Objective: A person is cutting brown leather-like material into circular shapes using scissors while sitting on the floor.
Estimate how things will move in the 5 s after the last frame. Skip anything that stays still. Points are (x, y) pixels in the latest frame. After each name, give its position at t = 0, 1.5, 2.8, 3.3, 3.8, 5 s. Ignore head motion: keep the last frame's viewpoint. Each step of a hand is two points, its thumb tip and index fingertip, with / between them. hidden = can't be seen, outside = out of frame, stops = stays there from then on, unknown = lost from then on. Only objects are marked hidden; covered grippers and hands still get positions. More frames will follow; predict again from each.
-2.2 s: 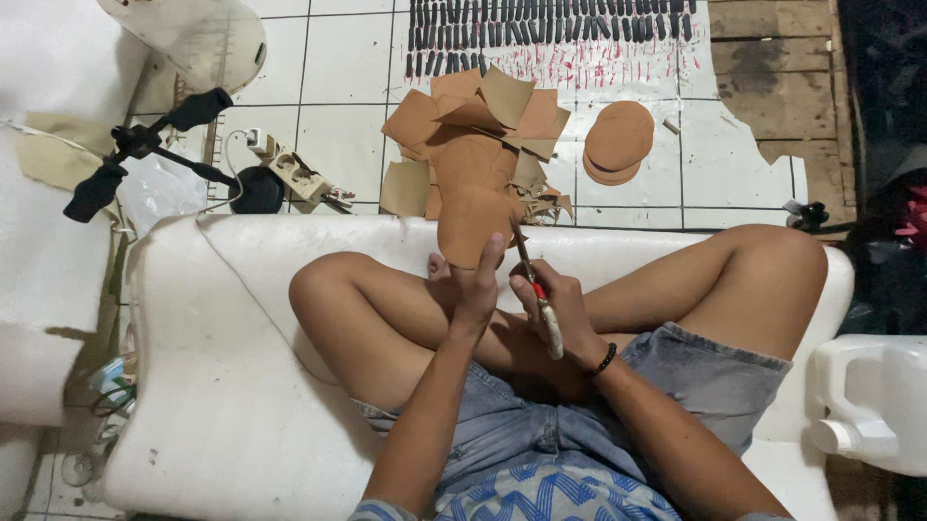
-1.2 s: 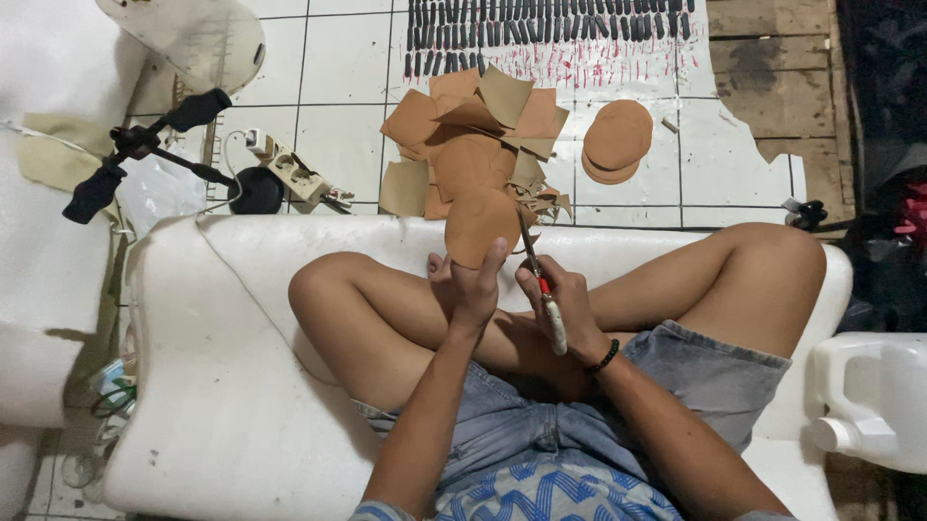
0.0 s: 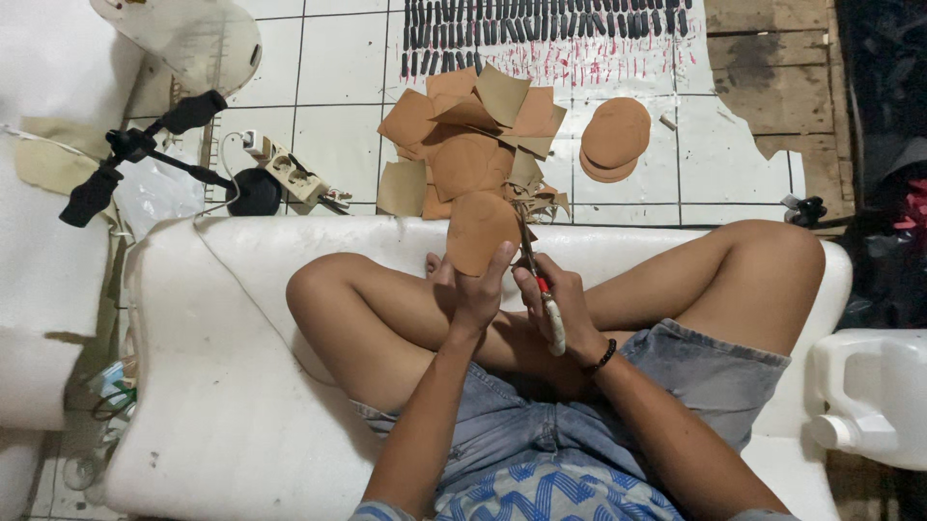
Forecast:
red and white handled scissors: (543, 285) (552, 276) (596, 226) (650, 197) (642, 197) (635, 199)
brown leather piece: (482, 232) (471, 227) (538, 215) (603, 96) stops
left hand: (513, 244)/(483, 234) (492, 239)/(451, 251) (454, 224)/(496, 195) (395, 233)/(454, 183) (417, 222)/(453, 184) (471, 188)/(433, 176)
right hand: (523, 270)/(519, 277) (532, 264)/(522, 263) (569, 219)/(570, 235) (642, 175)/(639, 187) (628, 177)/(631, 191) (626, 181)/(626, 193)

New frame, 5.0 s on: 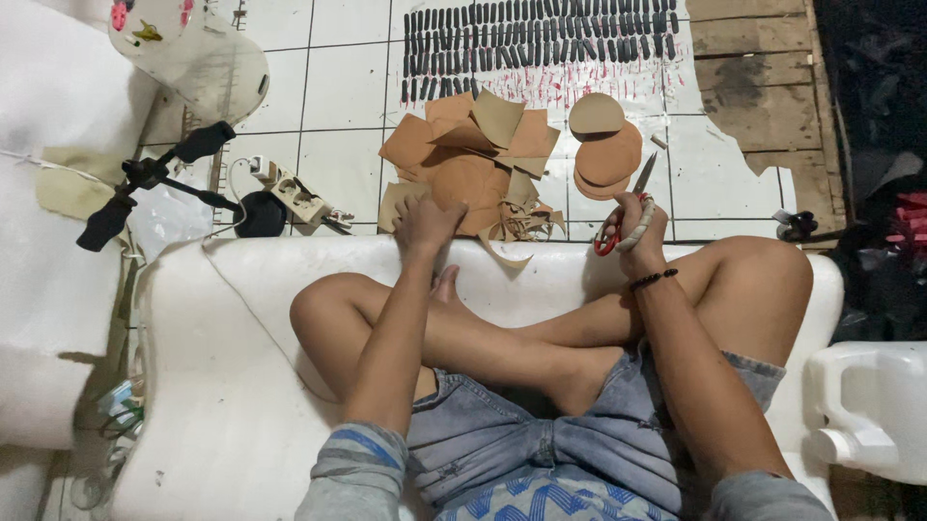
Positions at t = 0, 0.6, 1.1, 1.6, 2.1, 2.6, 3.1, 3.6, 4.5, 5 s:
red and white handled scissors: (626, 213) (625, 211) (575, 258) (562, 261) (549, 287) (549, 286) (547, 285) (539, 285) stops
brown leather piece: (468, 184) (473, 183) (523, 259) (493, 248) (486, 245) (484, 243) (478, 242) (476, 234) (478, 244) (469, 242)
left hand: (467, 205)/(431, 194) (461, 205)/(447, 180) (518, 271)/(507, 241) (482, 249)/(477, 249) (476, 248)/(469, 251) (473, 246)/(467, 248) (470, 244)/(464, 239) (500, 249)/(495, 270) (496, 243)/(476, 258) (472, 239)/(468, 235)
right hand: (617, 196)/(617, 207) (615, 194)/(616, 208) (556, 251)/(551, 246) (546, 268)/(537, 249) (528, 283)/(530, 279) (527, 278)/(532, 275) (525, 277)/(533, 279) (515, 274)/(519, 278) stops

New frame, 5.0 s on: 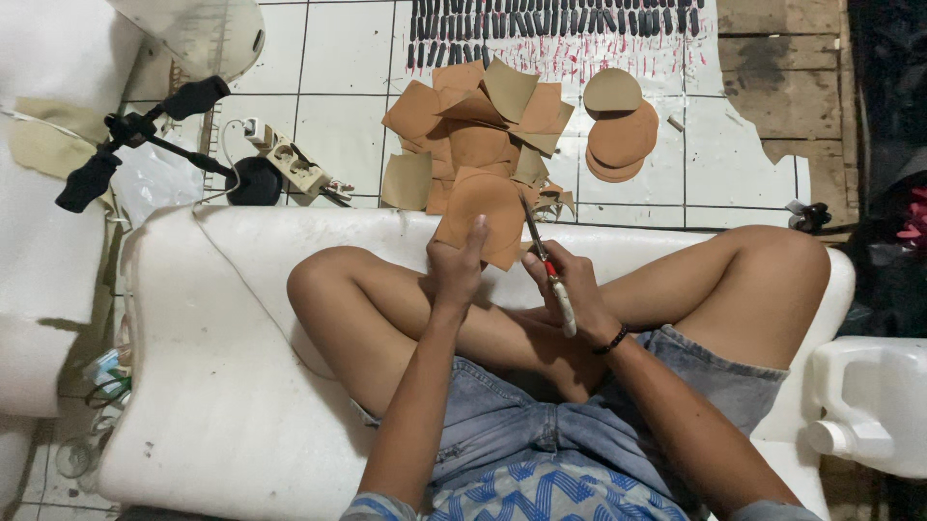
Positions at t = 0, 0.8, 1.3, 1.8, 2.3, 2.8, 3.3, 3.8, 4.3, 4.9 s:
red and white handled scissors: (549, 269) (553, 268) (552, 267) (553, 265) (554, 268) (553, 269) (552, 270) (569, 248) (569, 253) (547, 274)
brown leather piece: (482, 220) (492, 222) (484, 217) (490, 220) (488, 217) (485, 216) (481, 214) (512, 241) (516, 227) (491, 218)
left hand: (486, 218)/(481, 213) (500, 222)/(492, 219) (486, 220)/(481, 217) (492, 220)/(490, 249) (487, 214)/(483, 236) (481, 214)/(474, 208) (477, 214)/(468, 211) (509, 241)/(505, 234) (536, 244)/(534, 243) (512, 224)/(504, 266)
right hand: (529, 255)/(530, 261) (533, 253)/(529, 259) (529, 252)/(531, 260) (532, 252)/(527, 259) (533, 251)/(533, 257) (530, 253)/(534, 259) (530, 258)/(536, 262) (553, 243)/(544, 246) (548, 238)/(553, 256) (529, 256)/(517, 262)

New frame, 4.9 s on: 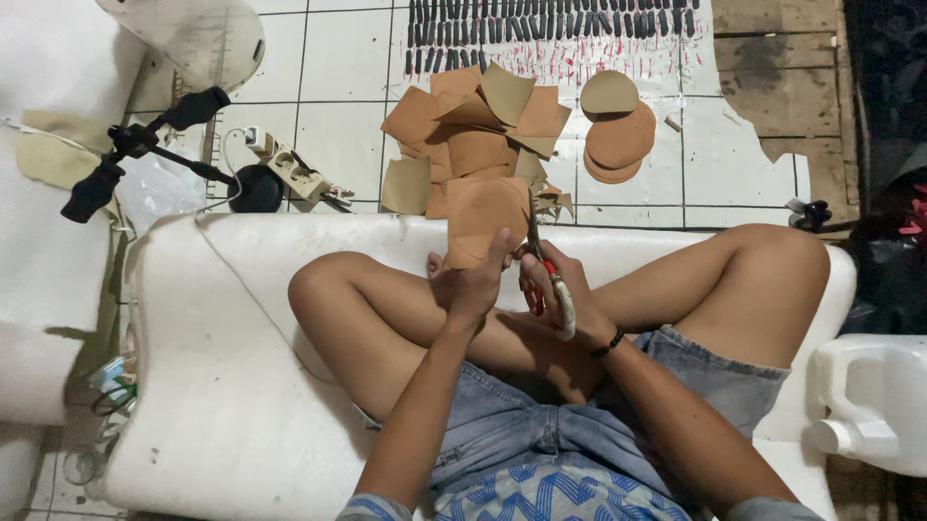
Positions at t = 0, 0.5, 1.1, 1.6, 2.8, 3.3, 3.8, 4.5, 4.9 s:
brown leather piece: (487, 220) (489, 222) (481, 219) (475, 216) (478, 220) (470, 218) (477, 220) (469, 214) (482, 219)
left hand: (507, 226)/(500, 268) (511, 228)/(506, 266) (510, 219)/(504, 258) (506, 224)/(510, 257) (502, 225)/(490, 263) (496, 219)/(497, 257) (500, 228)/(487, 251) (489, 223)/(494, 258) (501, 231)/(497, 268)

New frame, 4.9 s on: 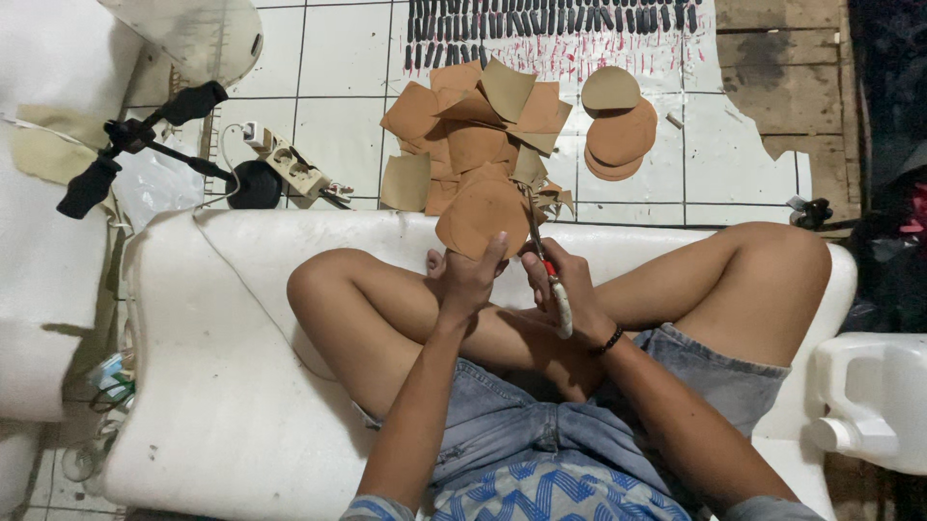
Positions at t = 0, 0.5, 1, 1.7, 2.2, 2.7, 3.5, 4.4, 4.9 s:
red and white handled scissors: (547, 271) (546, 271) (550, 269) (546, 271) (557, 262) (566, 249) (549, 262) stops
brown leather piece: (484, 216) (476, 213) (484, 216) (477, 213) (486, 224) (518, 226) (490, 210) stops
left hand: (503, 228)/(499, 265) (499, 228)/(498, 262) (496, 228)/(490, 229) (494, 226)/(486, 227) (495, 236)/(478, 235) (523, 235)/(512, 231) (490, 223)/(474, 199) (498, 227)/(489, 212) (497, 227)/(488, 222)
right hand: (528, 254)/(523, 262) (524, 256)/(525, 264) (528, 253)/(526, 261) (526, 259)/(529, 264) (539, 249)/(524, 254) (547, 233)/(550, 262) (535, 248)/(520, 251) (529, 248)/(521, 266) (530, 249)/(521, 261)

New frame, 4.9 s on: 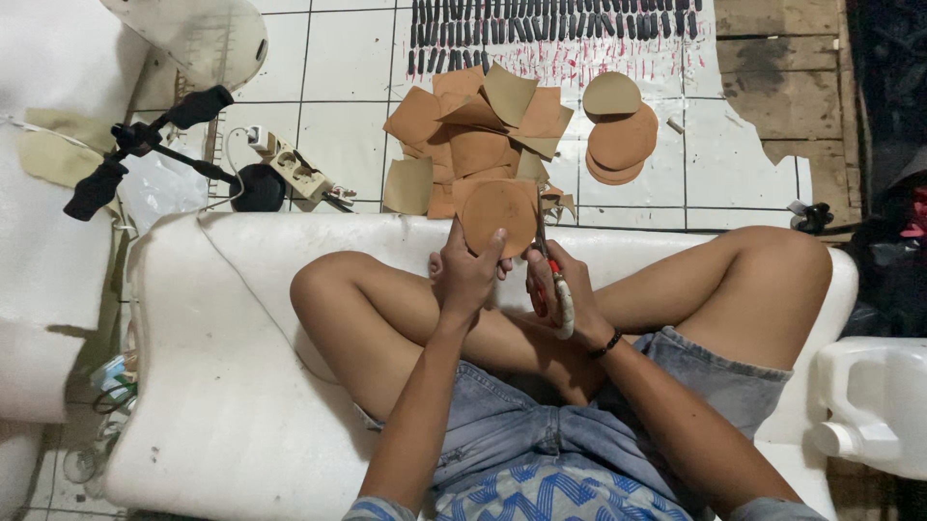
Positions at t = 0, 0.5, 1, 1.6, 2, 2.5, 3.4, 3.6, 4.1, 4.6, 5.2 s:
brown leather piece: (498, 217) (490, 216) (485, 213) (480, 210) (492, 217) (487, 217) (473, 211) (489, 218) (485, 217) (478, 214) (473, 217)
left hand: (499, 230)/(490, 225) (490, 230)/(476, 210) (488, 227)/(459, 192) (499, 243)/(492, 223) (503, 231)/(496, 261) (503, 231)/(488, 246) (493, 223)/(502, 254) (508, 235)/(495, 242) (510, 231)/(497, 252) (495, 229)/(490, 248) (504, 230)/(500, 253)
right hand: (532, 252)/(523, 264) (528, 255)/(526, 266) (527, 255)/(527, 265) (512, 257)/(515, 262) (526, 258)/(516, 264) (526, 255)/(523, 266) (516, 265)/(513, 271) (525, 259)/(515, 264) (524, 259)/(520, 269) (523, 263)/(523, 272) (516, 266)/(515, 271)

